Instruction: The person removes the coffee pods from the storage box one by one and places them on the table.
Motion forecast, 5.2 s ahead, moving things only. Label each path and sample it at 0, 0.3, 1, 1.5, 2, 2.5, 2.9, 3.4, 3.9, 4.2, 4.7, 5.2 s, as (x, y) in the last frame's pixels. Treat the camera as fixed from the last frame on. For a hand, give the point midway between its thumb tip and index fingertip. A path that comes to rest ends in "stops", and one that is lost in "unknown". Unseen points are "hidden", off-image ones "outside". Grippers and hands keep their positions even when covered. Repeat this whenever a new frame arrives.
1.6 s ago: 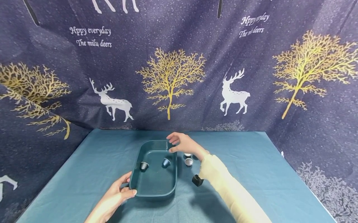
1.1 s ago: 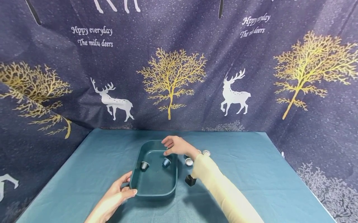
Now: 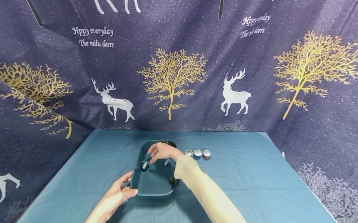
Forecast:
black coffee pod: (145, 166) (145, 166) (144, 165) (144, 165) (144, 166) (146, 163) (147, 158) (148, 156) (150, 153) (153, 151) (160, 150) (172, 150)
right hand: (148, 159) (146, 162) (143, 165) (143, 166) (144, 168) (144, 165) (145, 161) (145, 159) (147, 154) (150, 153) (157, 151) (170, 151)

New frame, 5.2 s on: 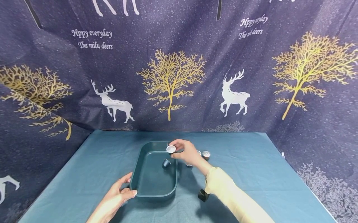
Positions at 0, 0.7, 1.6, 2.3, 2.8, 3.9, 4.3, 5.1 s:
black coffee pod: (171, 151) (185, 153) (197, 159) (199, 162) stops
right hand: (169, 151) (183, 155) (196, 161) (199, 165) (199, 166) (198, 167) (198, 165) (199, 163)

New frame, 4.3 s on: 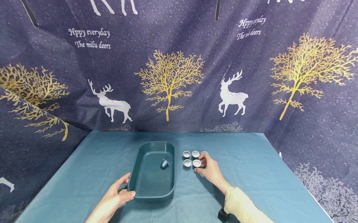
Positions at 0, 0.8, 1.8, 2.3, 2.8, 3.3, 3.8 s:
right hand: (197, 166) (197, 164) (194, 153) (188, 145) (181, 143) (170, 145) (164, 148)

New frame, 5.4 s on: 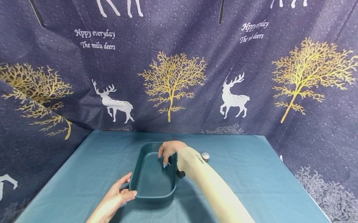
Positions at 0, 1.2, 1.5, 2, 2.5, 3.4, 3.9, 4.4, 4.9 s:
blue coffee pod: (166, 165) (164, 163) (161, 162) (161, 160) (161, 160) (162, 159) (167, 157) (178, 158) (190, 161)
right hand: (160, 162) (162, 164) (159, 163) (159, 163) (158, 163) (158, 160) (164, 158) (176, 159) (188, 161)

